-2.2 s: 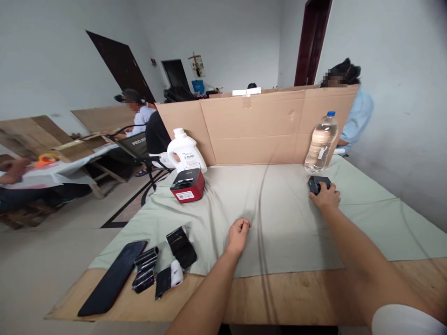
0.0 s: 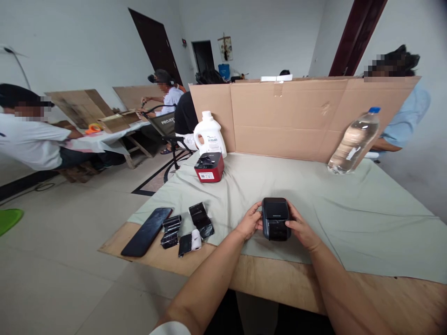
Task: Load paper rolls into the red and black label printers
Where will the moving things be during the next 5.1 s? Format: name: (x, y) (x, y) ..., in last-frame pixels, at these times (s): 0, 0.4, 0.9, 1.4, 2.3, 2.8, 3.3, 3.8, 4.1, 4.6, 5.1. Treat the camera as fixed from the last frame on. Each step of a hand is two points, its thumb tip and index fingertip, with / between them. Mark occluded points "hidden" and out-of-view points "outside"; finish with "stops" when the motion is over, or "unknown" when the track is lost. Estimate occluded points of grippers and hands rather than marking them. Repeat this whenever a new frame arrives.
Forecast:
black label printer: (276, 219) (278, 223) (279, 231) (276, 229) (276, 233) (276, 233) (275, 233) (275, 233) (276, 234) (276, 229) (275, 229)
black paper roll: hidden (278, 226) (278, 226) (278, 226) (280, 229) (281, 229) (280, 227) (280, 223) (281, 221) (211, 224) (181, 236)
left hand: (266, 212)/(266, 203) (267, 216)/(269, 207) (270, 214)/(273, 213) (263, 214)/(264, 211) (275, 227)/(280, 222) (276, 229)/(279, 222) (275, 228)/(282, 219) (276, 226)/(283, 219) (279, 222)/(286, 220) (212, 231)/(212, 220) (193, 218)/(196, 206)
right hand: (285, 219)/(282, 199) (290, 210)/(286, 205) (290, 207)/(289, 218) (286, 209)/(290, 221) (286, 209)/(286, 219) stops

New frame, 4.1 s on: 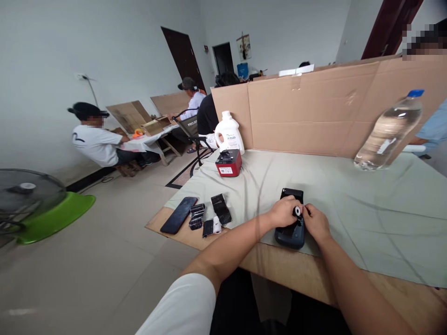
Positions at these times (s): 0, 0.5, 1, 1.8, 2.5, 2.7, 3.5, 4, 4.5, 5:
white paper roll with black tail: (214, 225) (214, 225) (214, 225) (217, 226) (219, 225) (219, 227) (281, 213) (292, 205) (292, 212) (291, 213)
black paper roll: (295, 213) (229, 211) (204, 220) hidden hidden hidden (205, 221) stops
left hand: (294, 215)/(301, 213) (230, 217)/(230, 208) (214, 206)/(217, 197) (216, 235)/(224, 213) (219, 234)/(224, 209) (220, 236)/(223, 211) (291, 209)/(283, 209) (290, 202)/(292, 203) (287, 214)/(289, 209) (286, 215)/(290, 210)
right hand: (301, 206)/(301, 213) (300, 206)/(301, 213) (301, 206)/(301, 213) (301, 206)/(301, 213) (301, 206)/(300, 213) (300, 206)/(300, 213) (304, 202)/(303, 205) (294, 212)/(294, 201) (293, 220)/(298, 203) (293, 222)/(296, 211)

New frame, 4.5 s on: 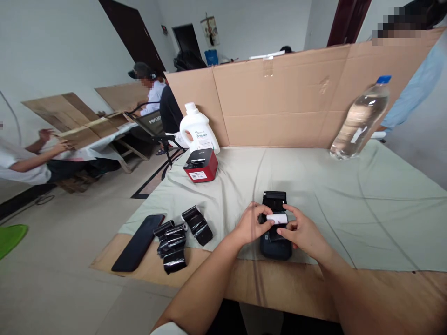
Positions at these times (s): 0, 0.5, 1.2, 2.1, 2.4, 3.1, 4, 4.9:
black label printer: (276, 234) (275, 234) (277, 234) (276, 233) (276, 235) (276, 235) (272, 226) (267, 218)
left hand: (272, 222)/(273, 216) (271, 224)/(274, 217) (273, 215)/(273, 219) (265, 210)/(275, 217) (275, 218)/(277, 211) (275, 222)/(276, 210) (269, 209)/(269, 206) (264, 204)/(261, 200)
right hand: (279, 229)/(282, 206) (279, 231)/(281, 216) (278, 234)/(276, 232) (279, 238)/(273, 242) (284, 221)/(282, 224) (281, 224)/(281, 212) (280, 215)/(278, 204) (277, 218)/(281, 200)

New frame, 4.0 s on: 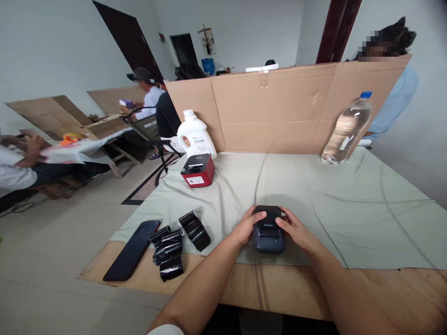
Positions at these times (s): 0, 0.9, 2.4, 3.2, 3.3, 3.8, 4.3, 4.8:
black label printer: (269, 230) (263, 221) (339, 177) stops
red label printer with black lid: (198, 171) (198, 171) (198, 171) (198, 171) (198, 171) (200, 169) (239, 187) (265, 216)
left hand: (266, 212)/(266, 209) (261, 208)/(259, 204) (267, 215)/(264, 214) (269, 217)/(265, 216) (260, 203)/(258, 200) (210, 168)/(191, 164) (243, 187)/(232, 176) (282, 233)/(260, 208)
right hand: (277, 218)/(274, 207) (273, 220)/(277, 203) (348, 199)/(357, 192) (351, 241)/(360, 229) (351, 241)/(360, 230) stops

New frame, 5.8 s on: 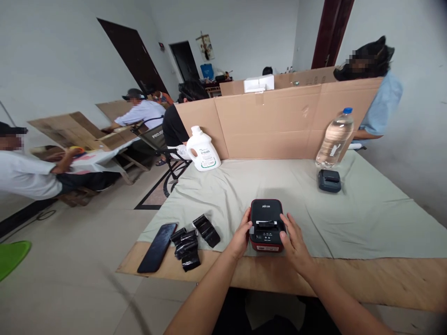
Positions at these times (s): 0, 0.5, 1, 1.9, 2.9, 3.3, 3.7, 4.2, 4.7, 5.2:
black paper roll: (188, 248) (188, 248) (188, 248) (188, 248) (188, 248) (184, 246) (198, 244) (269, 221) (269, 220) (270, 225)
black paper roll: hidden hidden (266, 220) (268, 219) (213, 227) stops
left hand: (252, 221)/(252, 207) (251, 232)/(254, 205) (254, 231)/(249, 202) (268, 223)/(272, 220) (213, 222)/(213, 214) (185, 232)/(187, 225) (196, 247)/(200, 239) (269, 226)/(271, 217) (268, 225)/(269, 217) (270, 218)/(272, 216)
right hand: (281, 232)/(280, 216) (271, 234)/(281, 215) (271, 234)/(286, 214) (294, 237)/(292, 234) (292, 240)/(292, 235) stops

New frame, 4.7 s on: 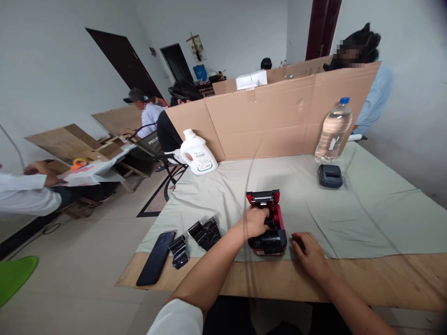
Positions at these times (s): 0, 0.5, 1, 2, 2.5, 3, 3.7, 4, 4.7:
red label printer with black lid: (267, 228) (267, 228) (266, 229) (266, 226) (267, 227) (269, 228) (207, 176) (205, 177) (203, 177)
left hand: (268, 228)/(268, 219) (269, 220)/(271, 218) (244, 212)/(253, 202) (255, 242)/(256, 227) (254, 245)/(244, 221) (254, 245)/(246, 222) (197, 173)/(201, 174) (189, 176)/(193, 177) (258, 218)/(260, 217)
right hand: (294, 241)/(292, 238) (295, 241)/(292, 239) (294, 240)/(292, 239) (272, 252)/(277, 225) (283, 248)/(287, 219) (275, 261)/(283, 225) (273, 254)/(270, 231) (272, 256)/(267, 238) (289, 219)/(290, 214)

